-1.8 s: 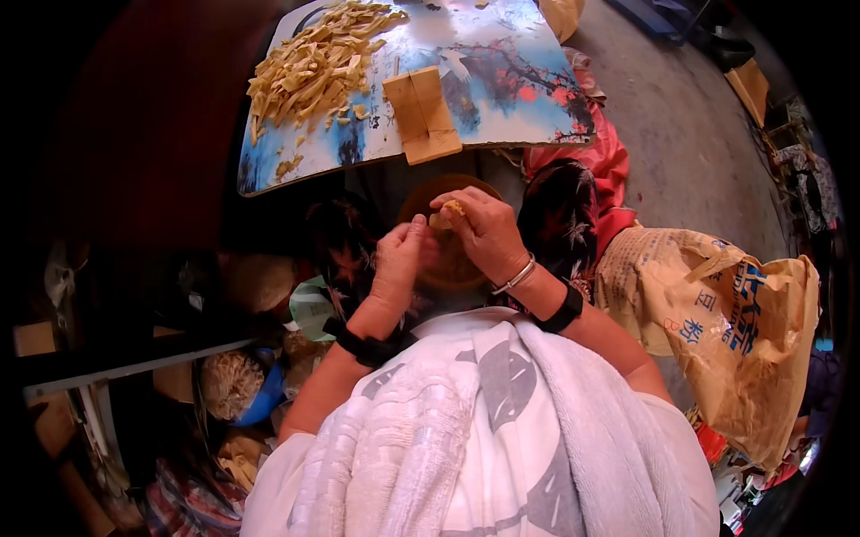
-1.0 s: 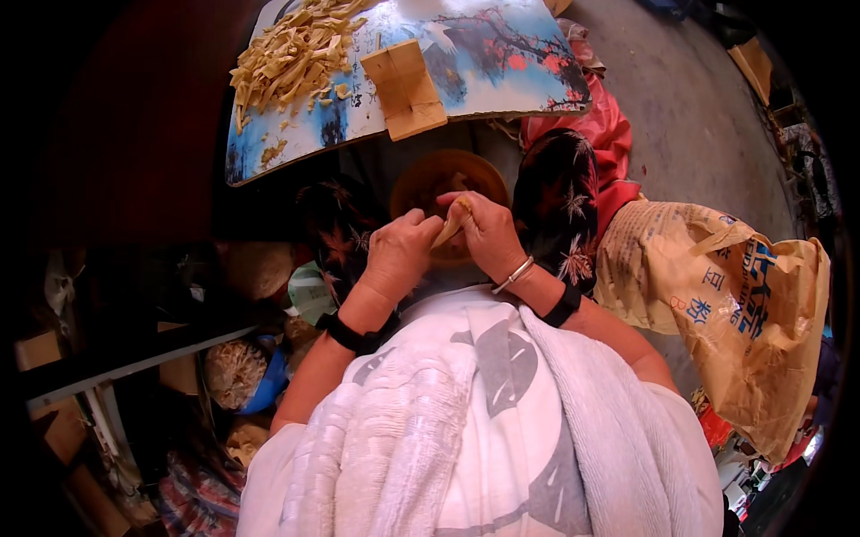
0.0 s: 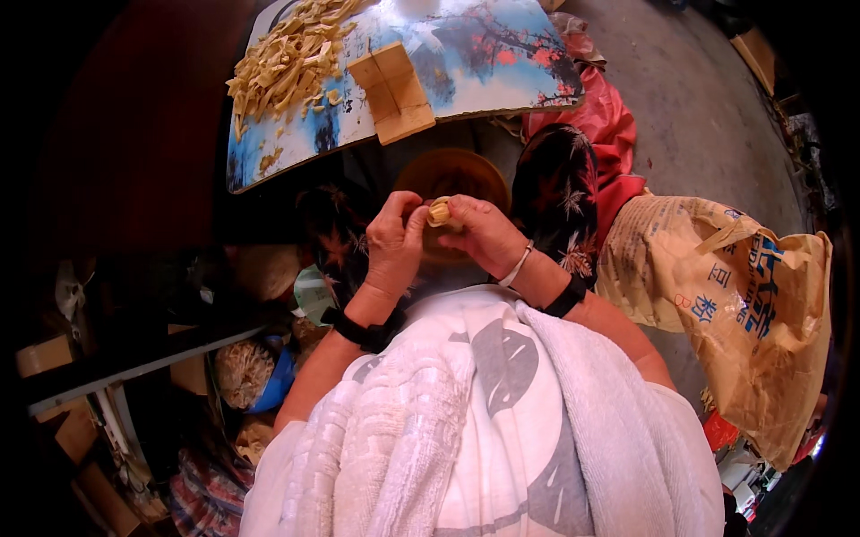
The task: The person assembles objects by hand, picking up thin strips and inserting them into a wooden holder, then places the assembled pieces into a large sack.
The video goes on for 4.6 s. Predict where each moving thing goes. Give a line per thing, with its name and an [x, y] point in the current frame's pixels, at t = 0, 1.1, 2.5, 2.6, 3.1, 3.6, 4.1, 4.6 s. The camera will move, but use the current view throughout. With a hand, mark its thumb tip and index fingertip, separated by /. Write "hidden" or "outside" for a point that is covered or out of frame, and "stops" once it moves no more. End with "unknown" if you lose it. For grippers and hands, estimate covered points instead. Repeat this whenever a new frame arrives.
long yellow tofu skin strip: [438, 212] [445, 204] [392, 82] [364, 91] [399, 147] [420, 208] [443, 229] [439, 214]
left hand: [421, 213]/[418, 201] [431, 219]/[434, 216] [373, 85]/[374, 90] [371, 85]/[372, 90] [398, 159]/[402, 149] [423, 221]/[433, 218] [437, 220]/[442, 199] [435, 215]/[438, 206]
right hand: [450, 200]/[436, 207] [444, 194]/[442, 189] [413, 67]/[421, 66] [414, 74]/[420, 69] [414, 164]/[426, 150] [411, 248]/[417, 244] [443, 196]/[437, 205] [443, 205]/[434, 211]

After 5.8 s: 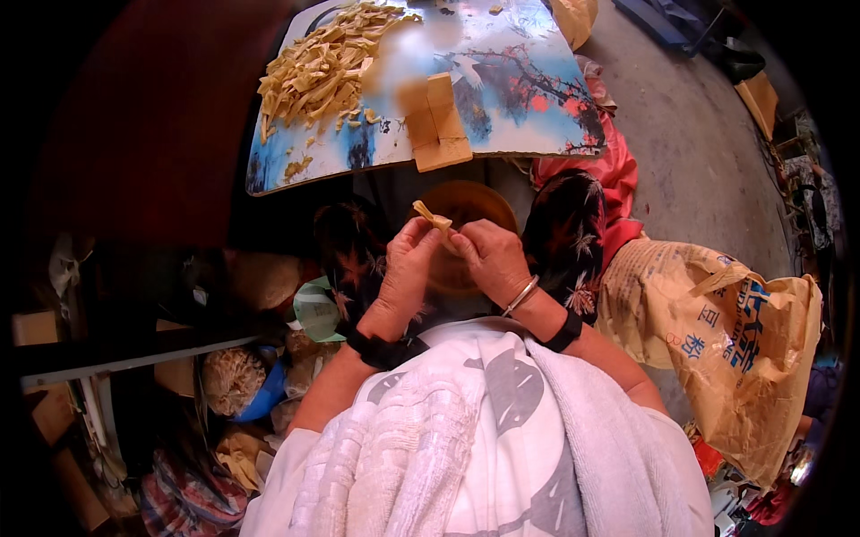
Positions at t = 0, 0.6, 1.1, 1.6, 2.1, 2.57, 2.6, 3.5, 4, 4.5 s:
long yellow tofu skin strip: [435, 219] [472, 219] [447, 211] [431, 108] [396, 168] [438, 209] [435, 213] [451, 242] stops
small tofu skin knot: hidden hidden hidden hidden [471, 130] [455, 191] [455, 196] hidden hidden hidden
left hand: [441, 229]/[448, 221] [444, 241]/[450, 247] [427, 216]/[435, 229] [410, 110]/[414, 117] [391, 139]/[402, 136] [433, 212]/[441, 215] [432, 217]/[442, 226] [439, 243]/[450, 226] [434, 236]/[436, 232] [422, 229]/[425, 222]
right hand: [456, 238]/[462, 230] [454, 230]/[456, 225] [461, 191]/[458, 191] [452, 100]/[459, 100] [471, 141]/[471, 148] [444, 202]/[439, 188] [444, 209]/[440, 197] [453, 234]/[456, 234] [457, 231]/[446, 239] [464, 243]/[469, 255]

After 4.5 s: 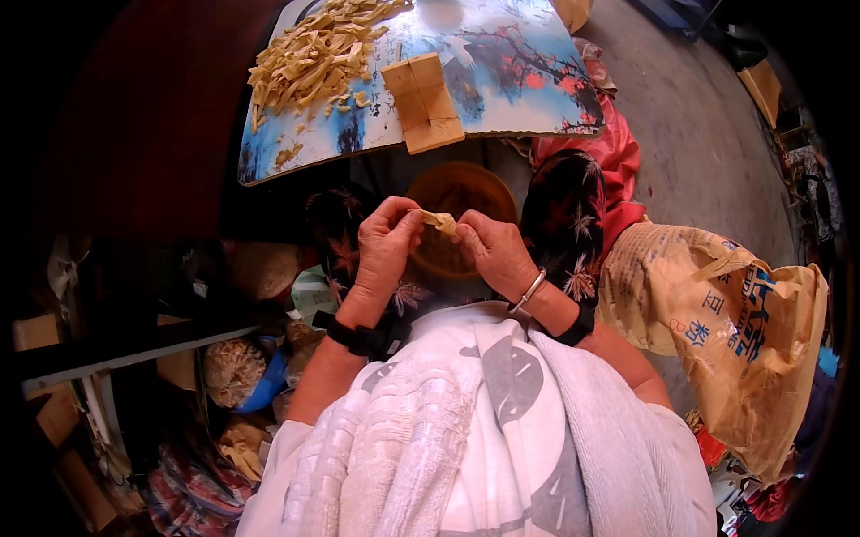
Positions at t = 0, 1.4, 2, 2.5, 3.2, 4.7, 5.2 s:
long yellow tofu skin strip: [441, 223] [435, 147] [384, 113] [427, 153] [446, 211] [431, 217] [430, 203]
left hand: [416, 213]/[419, 205] [413, 166]/[408, 169] [386, 96]/[391, 103] [422, 166]/[424, 156] [441, 231]/[444, 222] [414, 208]/[411, 208] [438, 213]/[439, 202]
right hand: [459, 226]/[464, 238] [457, 133]/[451, 137] [447, 89]/[455, 91] [436, 166]/[437, 155] [449, 245]/[446, 237] [452, 228]/[457, 227] [448, 218]/[457, 211]

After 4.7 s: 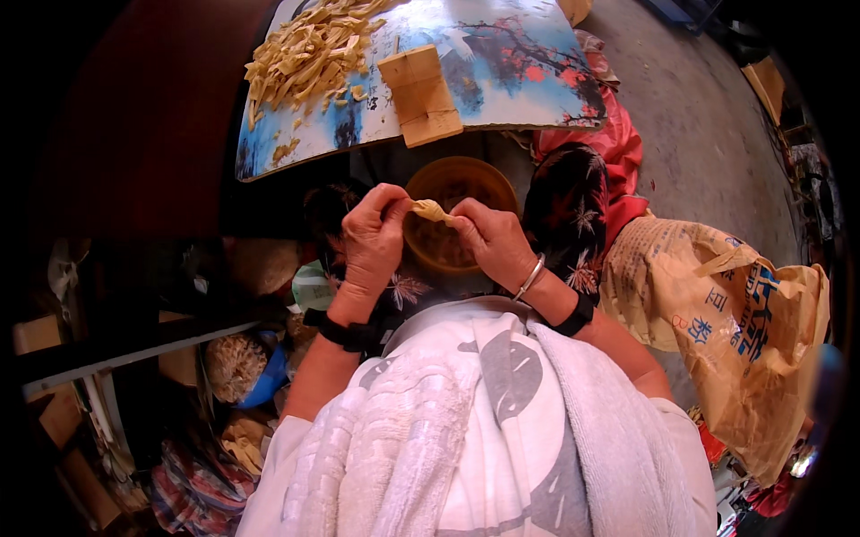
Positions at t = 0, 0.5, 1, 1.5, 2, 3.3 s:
long yellow tofu skin strip: [430, 211] [429, 197] [447, 204] [444, 191] [418, 79] [391, 188]
left hand: [412, 202]/[409, 202] [437, 207]/[438, 196] [437, 220]/[440, 227] [428, 201]/[436, 205] [399, 85]/[401, 91] [420, 179]/[419, 180]
right hand: [451, 222]/[456, 221] [447, 212]/[456, 205] [441, 190]/[446, 191] [452, 170]/[453, 176] [443, 68]/[448, 71] [428, 197]/[438, 188]

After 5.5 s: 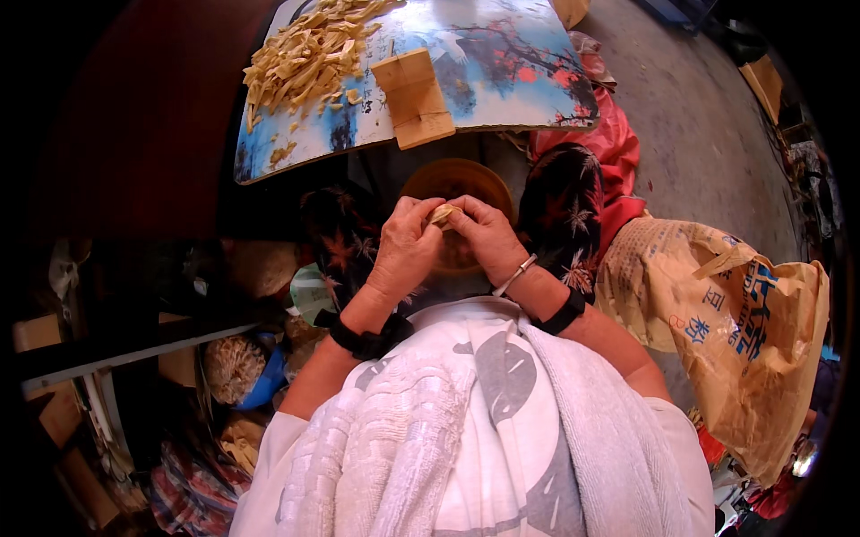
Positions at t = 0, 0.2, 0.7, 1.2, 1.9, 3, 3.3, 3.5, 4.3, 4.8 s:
long yellow tofu skin strip: [441, 215] [440, 219] [437, 207] [446, 198] [434, 221] [366, 100] [387, 111] [394, 93] [363, 81] [375, 182]
small tofu skin knot: hidden hidden hidden hidden hidden [426, 97] [425, 122] [421, 97] [437, 92] [453, 176]
left hand: [431, 223]/[439, 207] [427, 215]/[425, 201] [411, 198]/[413, 191] [443, 220]/[449, 219] [419, 233]/[425, 241] [381, 98]/[387, 98] [409, 112]/[415, 116] [411, 93]/[412, 97] [377, 77]/[378, 78] [394, 187]/[408, 180]
right hand: [447, 213]/[440, 216] [454, 208]/[440, 211] [457, 216]/[463, 216] [441, 208]/[449, 194] [444, 200]/[447, 201] [436, 102]/[444, 100] [429, 124]/[441, 123] [428, 95]/[437, 94] [438, 89]/[438, 89] [463, 170]/[454, 168]

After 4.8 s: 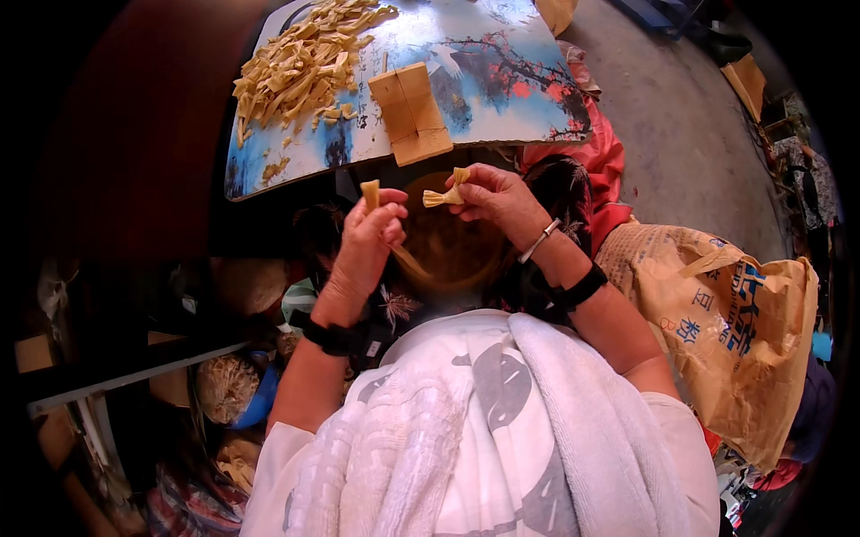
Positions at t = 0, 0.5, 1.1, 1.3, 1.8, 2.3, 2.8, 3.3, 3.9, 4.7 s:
long yellow tofu skin strip: [372, 199] [412, 228] [416, 221] [434, 219] [439, 231] [452, 248] [427, 247] [432, 253] [428, 229] [444, 228]
small tofu skin knot: [449, 192] [437, 206] hidden hidden hidden hidden hidden hidden hidden hidden
left hand: [392, 204]/[404, 196] [434, 223]/[432, 220] [418, 221]/[409, 206] [433, 223]/[421, 201] [410, 223]/[435, 230] [431, 255]/[441, 237] [420, 253]/[423, 245] [420, 243]/[420, 232] [417, 234]/[421, 223] [424, 247]/[425, 239]
right hand: [460, 186]/[449, 184] [442, 214]/[441, 215] [431, 232]/[438, 210] [439, 216]/[437, 212] [448, 262]/[440, 256] [460, 234]/[454, 237] [436, 248]/[434, 251] [440, 241]/[427, 247] [447, 249]/[445, 252] [435, 244]/[436, 239]

